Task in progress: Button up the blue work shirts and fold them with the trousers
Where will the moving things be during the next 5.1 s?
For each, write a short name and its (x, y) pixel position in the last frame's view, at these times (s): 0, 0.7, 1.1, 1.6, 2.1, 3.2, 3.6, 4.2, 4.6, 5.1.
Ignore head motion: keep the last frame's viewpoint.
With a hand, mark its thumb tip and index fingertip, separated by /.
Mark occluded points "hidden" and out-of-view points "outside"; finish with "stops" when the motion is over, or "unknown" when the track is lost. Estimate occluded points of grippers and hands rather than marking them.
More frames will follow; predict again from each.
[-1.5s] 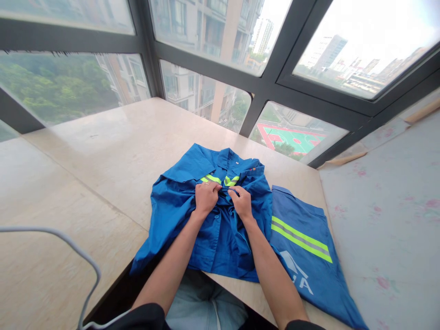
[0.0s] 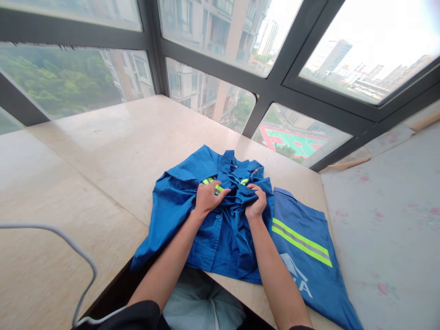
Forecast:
left hand: (227, 189)/(221, 185) (217, 192)/(225, 192) (217, 190)/(222, 186) (218, 190)/(223, 184) (218, 192)/(224, 188) (223, 190)/(226, 193) (222, 190)/(224, 195) (222, 190)/(222, 196) (229, 193)/(226, 193) (229, 194)/(230, 190)
right hand: (257, 191)/(251, 192) (251, 193)/(247, 191) (246, 189)/(234, 183) (224, 193)/(219, 189) (227, 191)/(224, 194) (229, 193)/(230, 196) (229, 195)/(228, 197) (230, 196)/(225, 194) (232, 194)/(227, 192) (233, 193)/(230, 192)

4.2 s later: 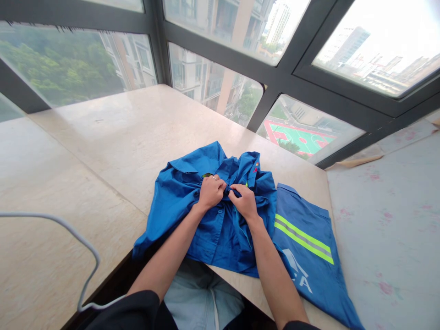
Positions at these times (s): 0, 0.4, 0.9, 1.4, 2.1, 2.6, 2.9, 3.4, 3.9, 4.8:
bright blue work shirt with reflective stripes: (213, 207) (213, 207) (212, 207) (211, 206) (212, 210) (210, 216) (212, 218) (147, 53) (179, 129) (159, 158)
left hand: (225, 184)/(224, 190) (231, 187)/(228, 187) (231, 189)/(233, 184) (226, 186)/(231, 186) (218, 181)/(220, 178) (212, 194)/(211, 185) (177, 144)/(171, 139) unknown
right hand: (232, 190)/(228, 188) (234, 189)/(230, 187) (236, 188)/(232, 186) (235, 187)/(232, 187) (254, 183)/(253, 181) (256, 179)/(255, 176) (261, 184)/(263, 173) (250, 197)/(247, 186) (243, 216)/(237, 199) (229, 222)/(223, 209)

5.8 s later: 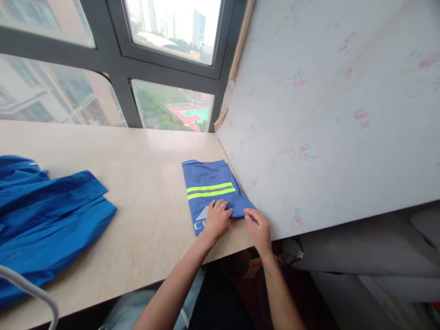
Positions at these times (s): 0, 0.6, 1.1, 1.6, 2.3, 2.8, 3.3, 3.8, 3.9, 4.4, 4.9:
periwinkle blue work shirt: (212, 192) (183, 202) (179, 205) (185, 209) (181, 140) (178, 191) (179, 199) (180, 200) (180, 199) (181, 194) (181, 194)
left hand: (232, 219)/(234, 213) (132, 220)/(139, 214) (135, 271)/(138, 269) (184, 241)/(180, 234) (186, 188)/(184, 185) (158, 235)/(156, 230) (127, 249)/(160, 247) (144, 258)/(154, 263) (150, 257)/(152, 254) (161, 264)/(161, 246) (172, 252)/(171, 239)
right hand: (247, 215)/(243, 212) (238, 216)/(238, 210) (215, 194)/(222, 181) (187, 176)/(185, 168) (190, 108)/(191, 111) (175, 253)/(168, 251) (181, 251)/(171, 234) (184, 250)/(177, 245) (173, 261)/(166, 250) (172, 263)/(166, 253) (173, 258)/(168, 253)

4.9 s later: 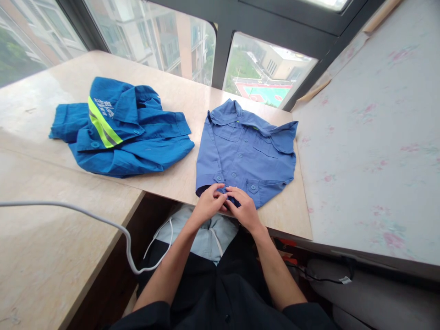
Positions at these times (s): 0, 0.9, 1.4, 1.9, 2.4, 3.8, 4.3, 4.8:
left hand: (227, 195)/(226, 186) (231, 195)/(234, 189) (239, 198)/(235, 185) (236, 196)/(235, 187) (231, 194)/(235, 190) (223, 192)/(228, 189) (213, 198)/(216, 198) (231, 184)/(234, 179)
right hand: (226, 199)/(223, 195) (240, 189)/(235, 190) (239, 188)/(236, 190) (238, 188)/(237, 192) (239, 188)/(239, 193) (238, 180)/(238, 185) (270, 185)/(271, 189) (239, 182)/(233, 172)

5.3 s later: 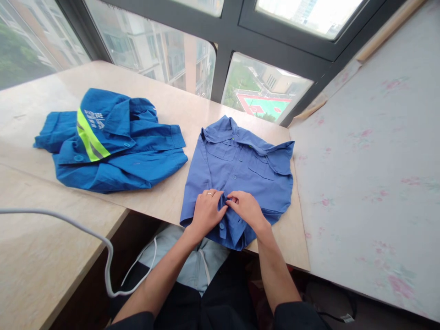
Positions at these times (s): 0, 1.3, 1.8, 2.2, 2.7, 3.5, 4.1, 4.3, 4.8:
left hand: (225, 205)/(224, 194) (227, 203)/(231, 200) (226, 201)/(231, 202) (225, 202)/(232, 202) (224, 201)/(230, 202) (228, 205)/(229, 207) stops
right hand: (228, 201)/(226, 200) (236, 202)/(240, 208) (235, 203)/(238, 207) (234, 204)/(236, 207) (234, 201)/(238, 206) (229, 205)/(230, 207) (236, 205)/(233, 205) (235, 205)/(230, 200) (230, 209)/(227, 204)

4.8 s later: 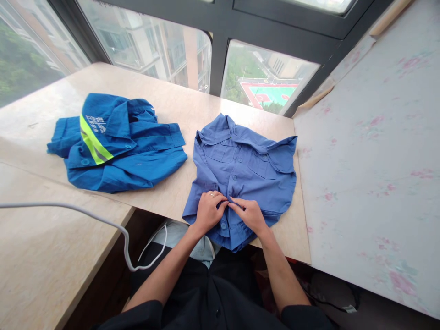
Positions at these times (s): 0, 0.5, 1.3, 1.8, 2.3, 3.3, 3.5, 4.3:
periwinkle blue work shirt: (242, 179) (243, 179) (241, 179) (240, 179) (240, 179) (239, 180) (239, 181) (239, 188)
left hand: (227, 201)/(228, 202) (226, 202)/(228, 204) (233, 211)/(232, 201) (223, 204)/(231, 205) (226, 203)/(230, 204) (225, 202)/(229, 205) (224, 202)/(229, 205) (229, 206)/(228, 199)
right hand: (230, 205)/(227, 200) (233, 206)/(232, 212) (235, 204)/(235, 209) (232, 207)/(234, 211) (230, 204)/(234, 206) (230, 204)/(235, 205) (231, 204)/(235, 205) (263, 208)/(268, 212)

